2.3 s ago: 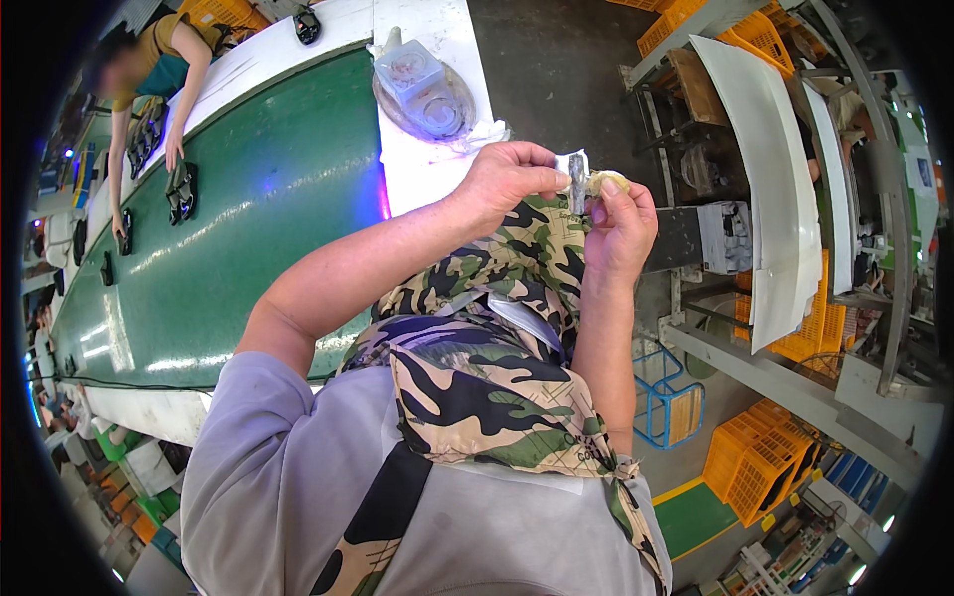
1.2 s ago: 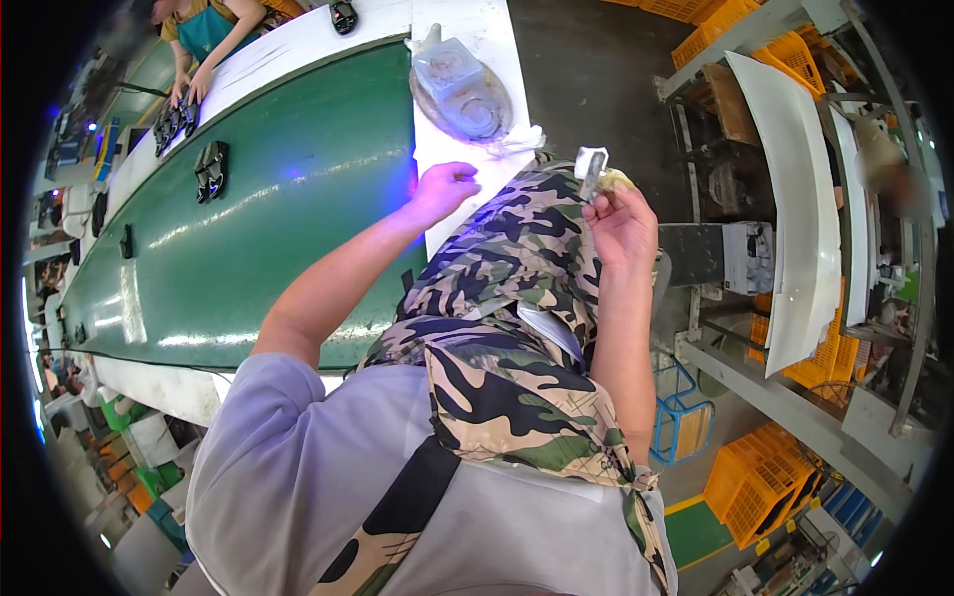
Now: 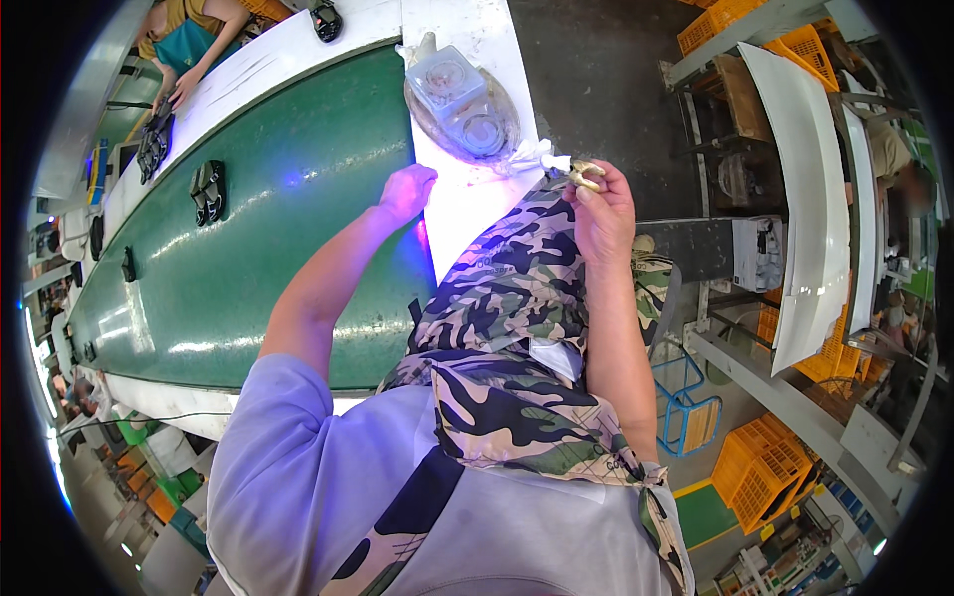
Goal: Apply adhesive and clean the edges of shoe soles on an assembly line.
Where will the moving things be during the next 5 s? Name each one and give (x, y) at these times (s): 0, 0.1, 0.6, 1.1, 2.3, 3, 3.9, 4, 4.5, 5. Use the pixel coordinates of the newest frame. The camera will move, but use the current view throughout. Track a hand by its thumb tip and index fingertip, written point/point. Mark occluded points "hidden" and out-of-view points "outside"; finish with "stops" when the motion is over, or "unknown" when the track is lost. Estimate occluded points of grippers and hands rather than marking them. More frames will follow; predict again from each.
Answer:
metal clip with yellowish handles and white pad: (575, 171) (579, 175) (594, 202) (603, 214) (605, 293) (607, 305) (603, 260) (599, 254) (590, 238) (583, 236)
left hand: (433, 183)/(433, 176) (433, 183)/(435, 174) (435, 179)/(431, 171) (433, 181)/(426, 176) (570, 298)/(576, 264) (566, 307)/(578, 289) (574, 274)/(581, 231) (571, 247)/(580, 219) (559, 218)/(567, 207) (555, 213)/(561, 211)
right hand: (584, 189)/(593, 164) (587, 196)/(600, 167) (598, 230)/(622, 210) (605, 243)/(628, 235) (609, 319)/(648, 285) (613, 328)/(649, 304) (627, 291)/(638, 249) (628, 277)/(631, 242) (621, 254)/(617, 235) (610, 248)/(613, 231)

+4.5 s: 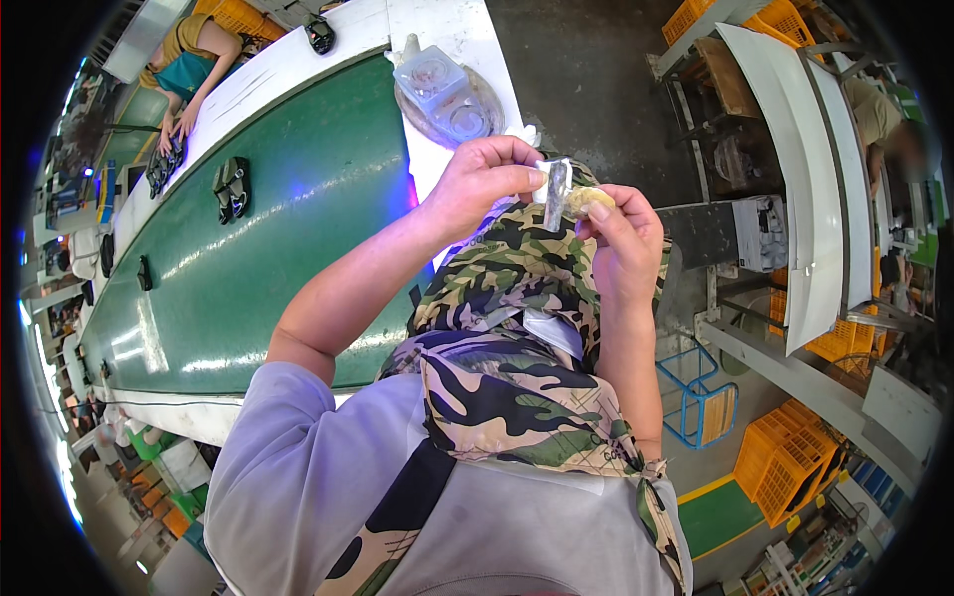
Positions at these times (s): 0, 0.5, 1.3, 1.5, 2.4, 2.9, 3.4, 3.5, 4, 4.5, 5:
metal clip with yellowish handles and white pad: (568, 195) (562, 195) (558, 194) (558, 193) (555, 168) (534, 150) (531, 146) (527, 146) (527, 145) (535, 149) (545, 153)
left hand: (534, 178)/(544, 170) (532, 176)/(539, 175) (530, 176)/(535, 176) (530, 175)/(535, 175) (484, 181)/(479, 170) (448, 176)/(442, 167) (443, 177)/(435, 177) (441, 178)/(434, 178) (435, 182)/(429, 181) (447, 178)/(437, 177) (358, 189)/(347, 190)
right hand: (599, 206)/(595, 191) (589, 204)/(592, 189) (585, 204)/(588, 187) (584, 204)/(588, 187) (576, 173)/(574, 170) (538, 149)/(547, 149) (533, 147)/(542, 147) (530, 144)/(541, 145) (531, 141)/(538, 145) (540, 143)/(551, 148) (558, 149)/(566, 149)

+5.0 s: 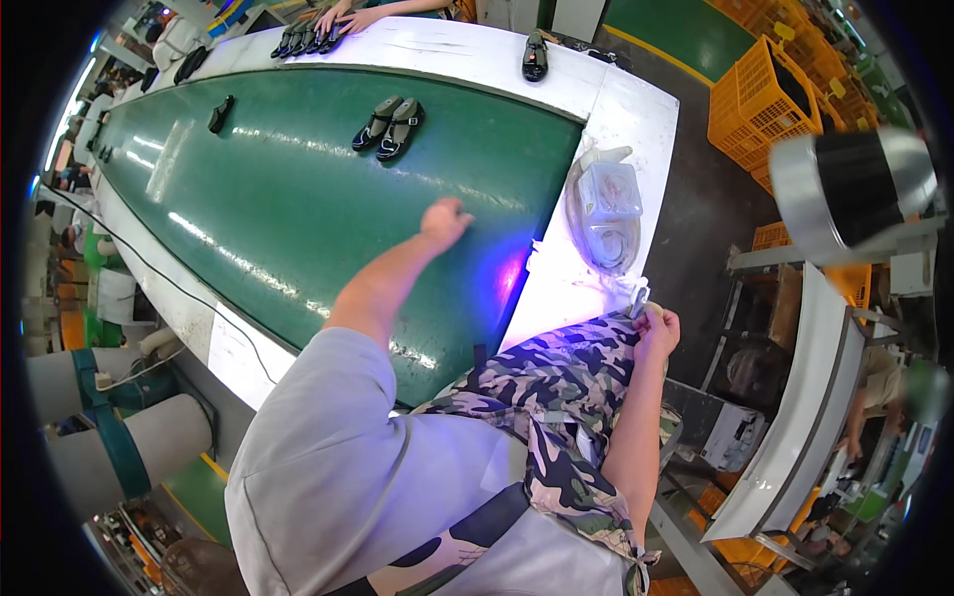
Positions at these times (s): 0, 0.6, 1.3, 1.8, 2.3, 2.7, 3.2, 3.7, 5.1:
metal clip with yellowish handles and white pad: (639, 302) (646, 296) (622, 253) (622, 247) (619, 257) (626, 260) (680, 267) (687, 263) (667, 294)
glossy black strap shoe: (400, 130) (415, 127) (417, 231) (413, 251) (413, 260) (499, 257) (652, 342) (687, 388) (652, 331)
left hand: (471, 216)/(458, 208) (433, 132)/(409, 115) (404, 245)/(425, 244) (422, 264)/(417, 225) (418, 263)/(410, 268) (491, 268)/(499, 246) (592, 281)/(617, 255) (604, 287)/(639, 273) (580, 258)/(619, 244)
right hand: (651, 306)/(656, 309) (649, 293)/(657, 295) (624, 260)/(626, 257) (625, 252)/(628, 250) (625, 260)/(630, 260) (634, 260)/(639, 264) (683, 266)/(694, 271) (687, 258)/(703, 261) (670, 293)/(687, 295)

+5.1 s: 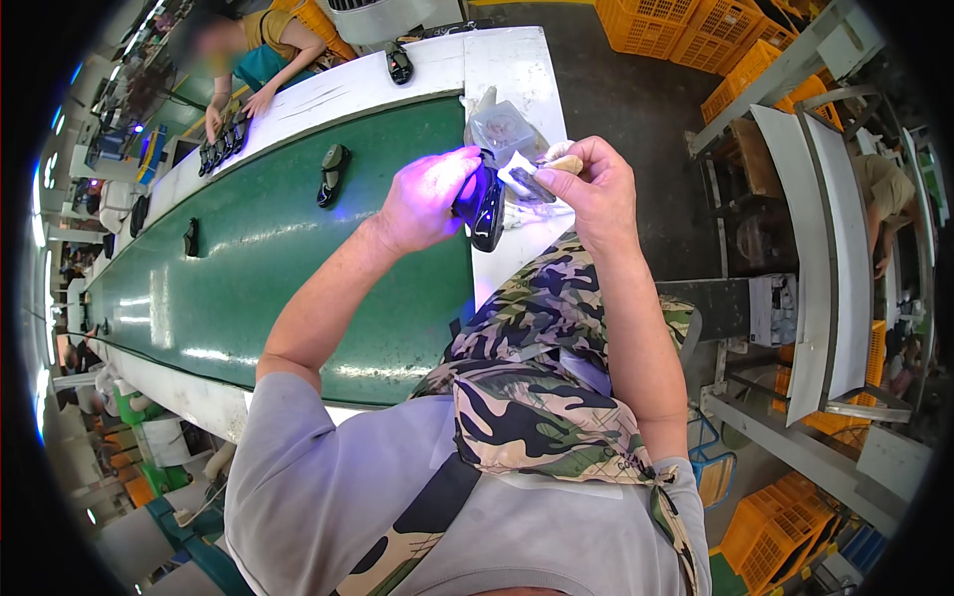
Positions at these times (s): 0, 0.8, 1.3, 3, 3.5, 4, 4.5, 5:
metal clip with yellowish handles and white pad: (540, 176) (557, 174) (563, 172) (533, 211) (536, 217) (538, 219) stops
glossy black strap shoe: (481, 201) (483, 228) (482, 242) (478, 210) (482, 211) (483, 219) (481, 232) (480, 238)
left hand: (464, 194)/(479, 161) (458, 261)/(472, 226) (462, 277)/(478, 247) (471, 212)/(495, 204) (477, 205)/(496, 202) (475, 198)/(490, 206) (466, 208)/(489, 217) (464, 224)/(504, 225)
right hand: (541, 174)/(561, 166) (557, 169)/(574, 163) (561, 169)/(580, 164) (528, 211)/(550, 200) (536, 218)/(555, 208) (543, 228)/(563, 216) (545, 235)/(568, 225) (544, 241)/(568, 231)

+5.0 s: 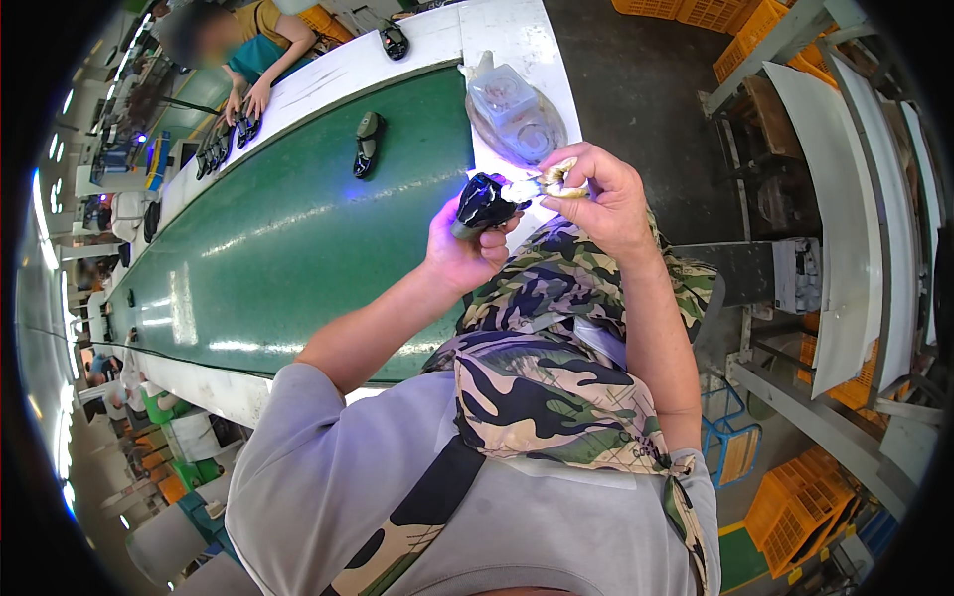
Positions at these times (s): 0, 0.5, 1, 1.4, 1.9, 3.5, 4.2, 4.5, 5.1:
metal clip with yellowish handles and white pad: (543, 183) (598, 161) (720, 183) (705, 220) (695, 220) (731, 242) (708, 236) stops
glossy black strap shoe: (484, 206) (486, 189) (569, 157) (725, 148) hidden hidden hidden hidden hidden
left hand: (466, 191)/(509, 190) (456, 178)/(513, 184) (544, 131)/(582, 152) (731, 148)/(724, 132) unknown
right hand: (548, 203)/(571, 190) (598, 173)/(620, 166) (737, 194)/(729, 185) (715, 231)/(713, 230) (707, 228)/(703, 228) (732, 259)/(747, 256) (705, 259)/(728, 253) (710, 262)/(745, 243) (705, 259)/(743, 229)

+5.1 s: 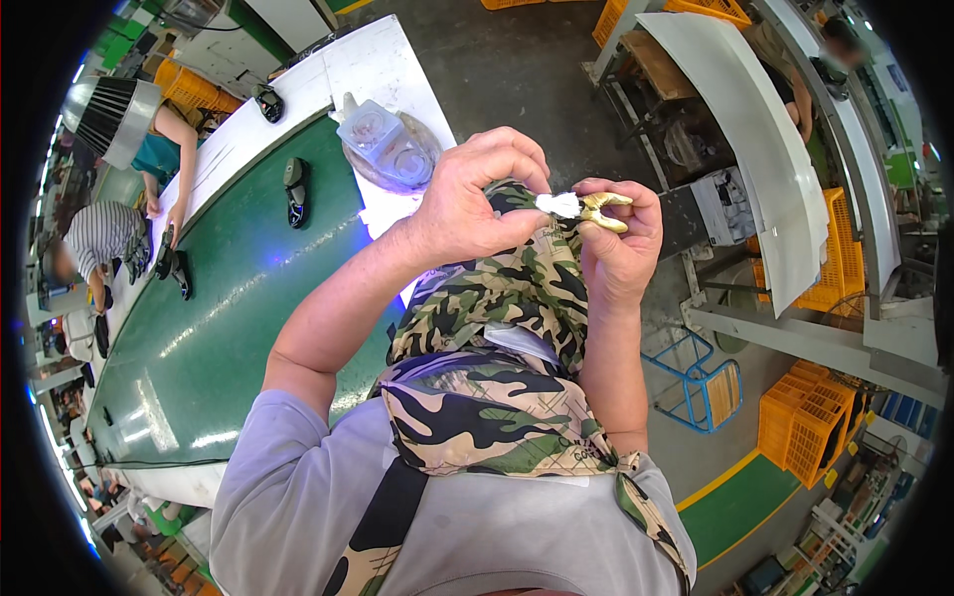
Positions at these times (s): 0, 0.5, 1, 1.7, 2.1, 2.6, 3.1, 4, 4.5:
metal clip with yellowish handles and white pad: (580, 207) (580, 206) (577, 206) (572, 195) (565, 195) (557, 193) (550, 191) stops
left hand: (537, 213)/(536, 191) (537, 210)/(536, 190) (538, 206)/(534, 187) (526, 183)/(528, 168) (524, 183)/(529, 170) (514, 179)/(520, 170) (503, 172)/(512, 165) (496, 170)/(501, 164) (496, 185)/(503, 162)
right hand: (583, 231)/(618, 187) (582, 231)/(621, 190) (582, 227)/(619, 193) (594, 199)/(600, 181) (589, 195)/(591, 183) (581, 194)/(582, 184) (572, 190)/(573, 183) stops

